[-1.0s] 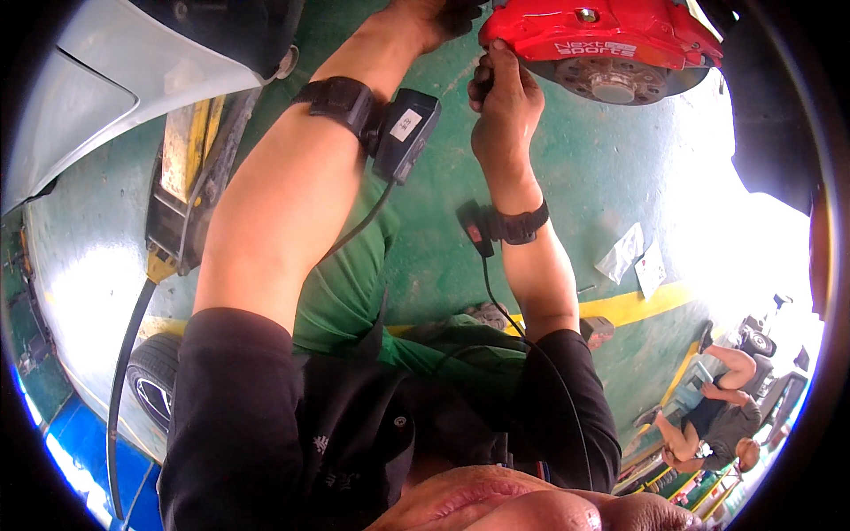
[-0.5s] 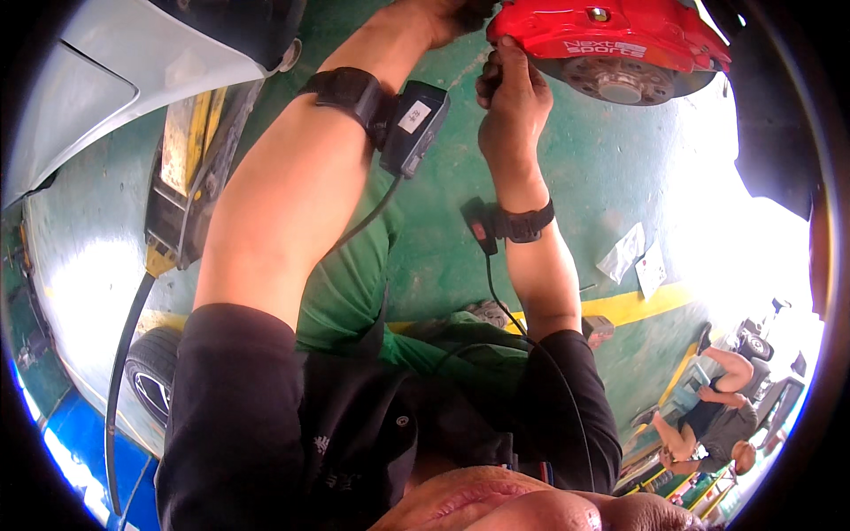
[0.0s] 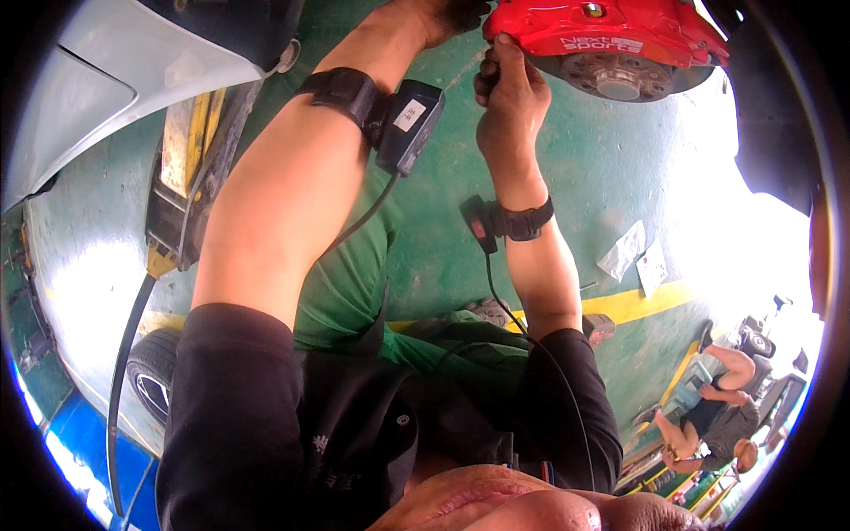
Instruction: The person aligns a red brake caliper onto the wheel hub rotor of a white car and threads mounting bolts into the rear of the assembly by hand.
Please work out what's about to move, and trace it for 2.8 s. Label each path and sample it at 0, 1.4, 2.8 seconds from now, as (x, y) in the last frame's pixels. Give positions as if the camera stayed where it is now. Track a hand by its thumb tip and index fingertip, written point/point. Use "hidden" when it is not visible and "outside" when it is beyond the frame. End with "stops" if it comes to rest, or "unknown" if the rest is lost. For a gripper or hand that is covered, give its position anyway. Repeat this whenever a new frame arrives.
red brake caliper: (603, 27) outside outside
left hand: outside (433, 0)/outside outside
right hand: (507, 36)/(491, 54) (458, 32)/(445, 43) (461, 31)/(447, 43)

